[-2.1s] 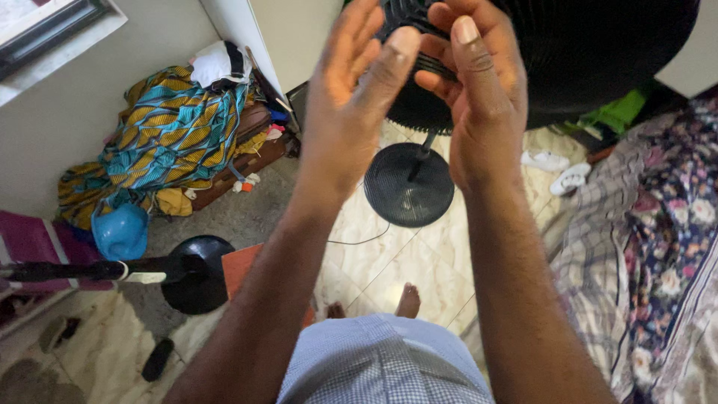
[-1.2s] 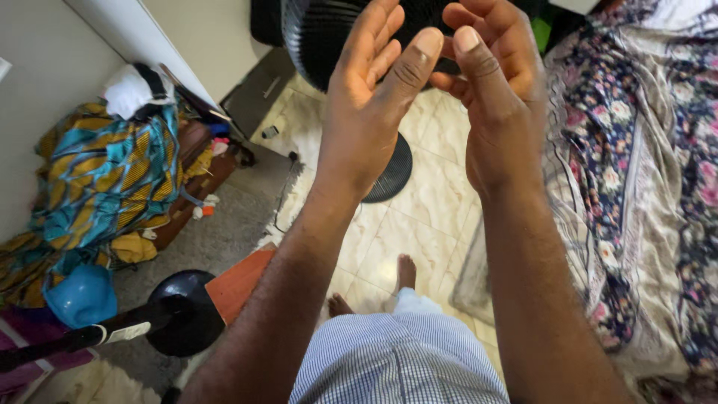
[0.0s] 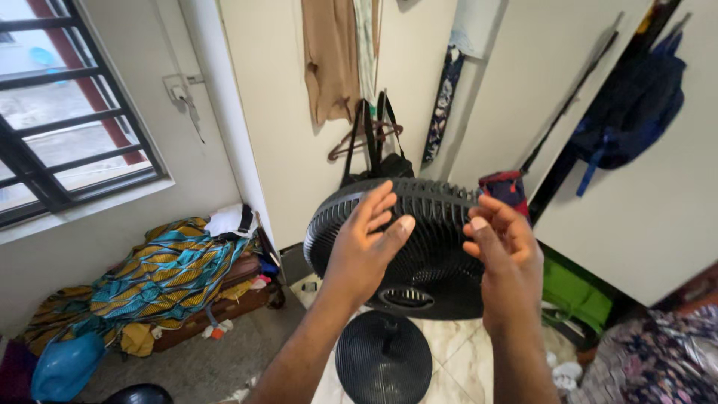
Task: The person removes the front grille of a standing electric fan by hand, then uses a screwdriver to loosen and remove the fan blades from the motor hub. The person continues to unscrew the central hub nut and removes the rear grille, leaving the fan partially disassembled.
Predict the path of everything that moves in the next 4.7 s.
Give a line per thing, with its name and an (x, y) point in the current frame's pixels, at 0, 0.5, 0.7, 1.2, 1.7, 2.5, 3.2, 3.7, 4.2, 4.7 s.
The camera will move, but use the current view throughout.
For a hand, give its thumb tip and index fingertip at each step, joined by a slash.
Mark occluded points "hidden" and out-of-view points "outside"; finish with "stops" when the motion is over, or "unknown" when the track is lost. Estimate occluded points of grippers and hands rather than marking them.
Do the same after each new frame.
black round front fan grille: (413, 267) (413, 267) (414, 258) (410, 256) (412, 267) (405, 278) (406, 268) (408, 301) (403, 317) (437, 333)
black standing fan: (409, 241) (409, 241) (418, 223) (411, 223) (410, 237) (412, 246) (409, 247) (415, 243) (347, 345) (347, 345)
left hand: (409, 223)/(387, 183) (416, 223)/(401, 177) (413, 218)/(407, 186) (410, 205)/(399, 190) (432, 204)/(446, 194) (439, 206)/(454, 199) (458, 208)/(446, 196) (458, 192)/(445, 192) (426, 252)/(429, 218) (370, 348)/(377, 314)
right hand: (479, 221)/(483, 202) (449, 220)/(458, 214) (438, 218)/(449, 212) (445, 223)/(460, 233) (462, 233)/(471, 239) (456, 247)/(465, 243) (459, 238)/(473, 239) (469, 275)/(472, 277) (470, 296)/(471, 295) (516, 287)/(528, 307)

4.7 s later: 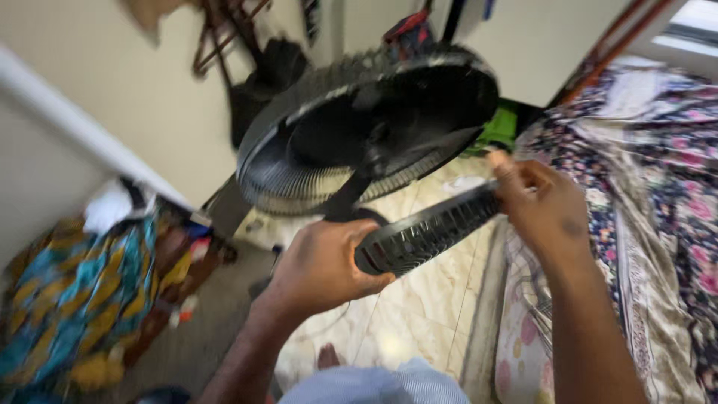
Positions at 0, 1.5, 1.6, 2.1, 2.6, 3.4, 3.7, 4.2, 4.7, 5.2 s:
black round front fan grille: (432, 233) outside outside outside outside outside (98, 358) stops
left hand: (389, 282)/(380, 246) outside outside outside outside outside outside outside (218, 330)/(222, 307) (233, 216)/(225, 201)
right hand: (496, 164)/(503, 176) (217, 401)/(212, 395) outside outside outside outside outside outside (267, 288)/(263, 272) (275, 211)/(271, 204)

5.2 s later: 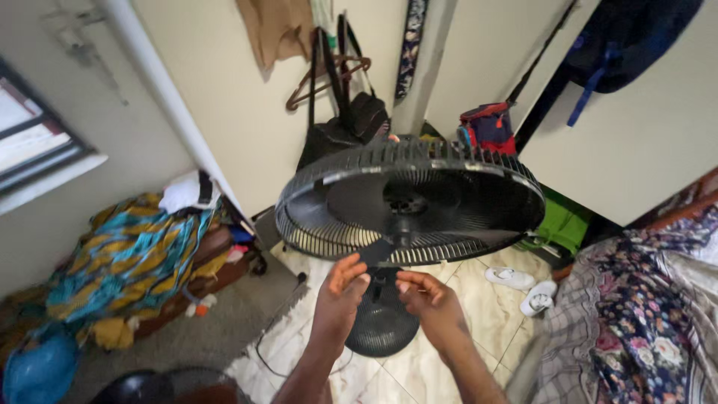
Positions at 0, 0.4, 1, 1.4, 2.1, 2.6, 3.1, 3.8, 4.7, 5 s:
black round blade cap nut: (403, 241) (405, 251) (394, 253) (398, 251) (400, 250) (398, 246) (400, 247) (397, 257) (411, 264) (412, 264)
left hand: (366, 280)/(356, 258) (386, 229)/(386, 218) (393, 218)/(395, 220) (394, 218)/(397, 214) (396, 219)/(400, 216) (395, 215)/(399, 212) (398, 214)/(399, 217) (396, 216)/(400, 215) (395, 225)/(400, 214) (396, 236)/(401, 218)
right hand: (404, 287)/(398, 276) (402, 245)/(399, 250) (396, 237)/(383, 243) (389, 238)/(395, 250) (407, 237)/(386, 243) (409, 235)/(385, 242) (411, 233)/(386, 238) (412, 240)/(387, 244) (395, 244)/(403, 240) (398, 243)/(401, 242)

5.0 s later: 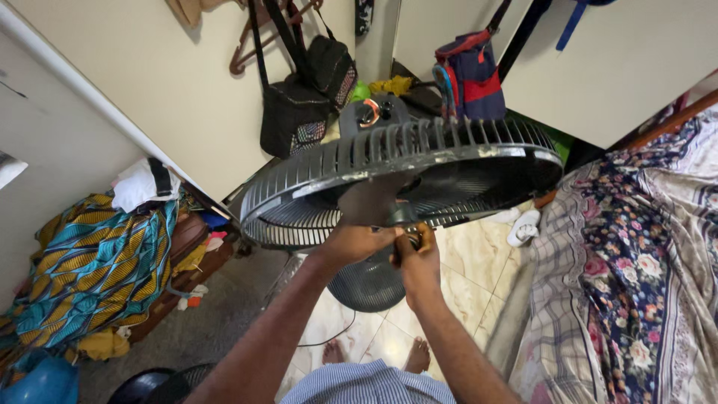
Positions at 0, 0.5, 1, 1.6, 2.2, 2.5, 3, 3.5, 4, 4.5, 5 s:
black three-blade fan propeller: (398, 213) (406, 218) (411, 224) (417, 234) (423, 253) (416, 275) (385, 344) outside outside outside outside
black round blade cap nut: (413, 239) (418, 246) (428, 246) (428, 256) hidden hidden hidden (422, 292) outside outside outside
left hand: (401, 232)/(401, 207) (406, 234)/(398, 222) (407, 242)/(405, 215) (408, 249)/(415, 223) (395, 257)/(379, 237) (411, 284)/(408, 285) (397, 389)/(389, 380) outside outside outside outside
right hand: (400, 232)/(403, 228) (431, 212)/(408, 230) (433, 215)/(422, 230) (431, 232)/(417, 242) (440, 247)/(434, 251) (427, 287)/(419, 270) (467, 324)/(459, 325) (440, 308)/(418, 301) outside outside outside

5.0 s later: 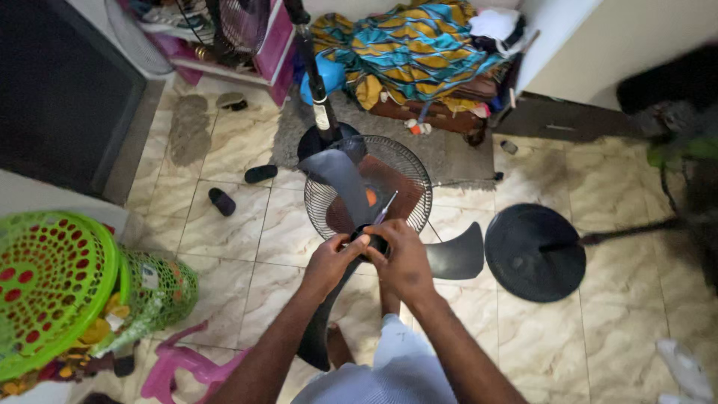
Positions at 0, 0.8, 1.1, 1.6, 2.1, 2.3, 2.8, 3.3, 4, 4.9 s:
black three-blade fan propeller: (369, 242) (339, 202) (338, 205) (349, 210) (362, 211) (366, 214) (366, 214) hidden hidden hidden
black round blade cap nut: (371, 240) (339, 202) (338, 205) (350, 210) (362, 211) (366, 214) (366, 214) hidden hidden hidden
purple-handled screwdriver: (384, 211) (384, 211) (382, 217) (411, 214) (399, 218) (397, 215) (411, 209) (496, 253) (612, 277) outside
black standing fan: (628, 232) (628, 232) (628, 232) (628, 232) (628, 232) (628, 232) (628, 232) (628, 232) (628, 232) outside
left hand: (364, 240)/(359, 243) (339, 187)/(333, 198) (338, 190)/(333, 201) (349, 197)/(339, 206) (360, 209)/(346, 212) (370, 206)/(365, 208) (407, 210)/(410, 209) (506, 205)/(510, 210) (628, 218)/(622, 235) outside
right hand: (364, 252)/(369, 231) (404, 211)/(404, 215) (376, 225)/(381, 228) (403, 218)/(407, 223) (393, 228)/(396, 230) (392, 221)/(394, 222) (409, 234)/(408, 228) (488, 267)/(492, 268) (613, 284)/(595, 278) outside

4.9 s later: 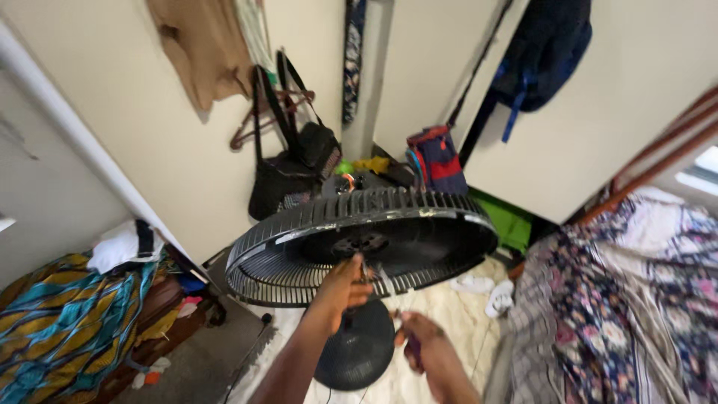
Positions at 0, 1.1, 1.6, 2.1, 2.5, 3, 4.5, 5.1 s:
purple-handled screwdriver: (409, 337) (402, 292) (402, 288) (402, 286) (403, 287) (402, 288) (401, 297) (408, 293)
left hand: (355, 260)/(359, 263) (368, 241)/(382, 264) (366, 240)/(381, 262) (367, 238)/(382, 260) (367, 238)/(382, 260) (366, 239)/(382, 261) (366, 239)/(373, 266) (368, 241)/(380, 264)
right hand: (408, 313)/(392, 316) (405, 299)/(398, 286) (407, 297)/(399, 283) (406, 296)/(401, 282) (408, 295)/(402, 280) (408, 297)/(401, 282) (409, 290)/(392, 284) (410, 284)/(394, 279)

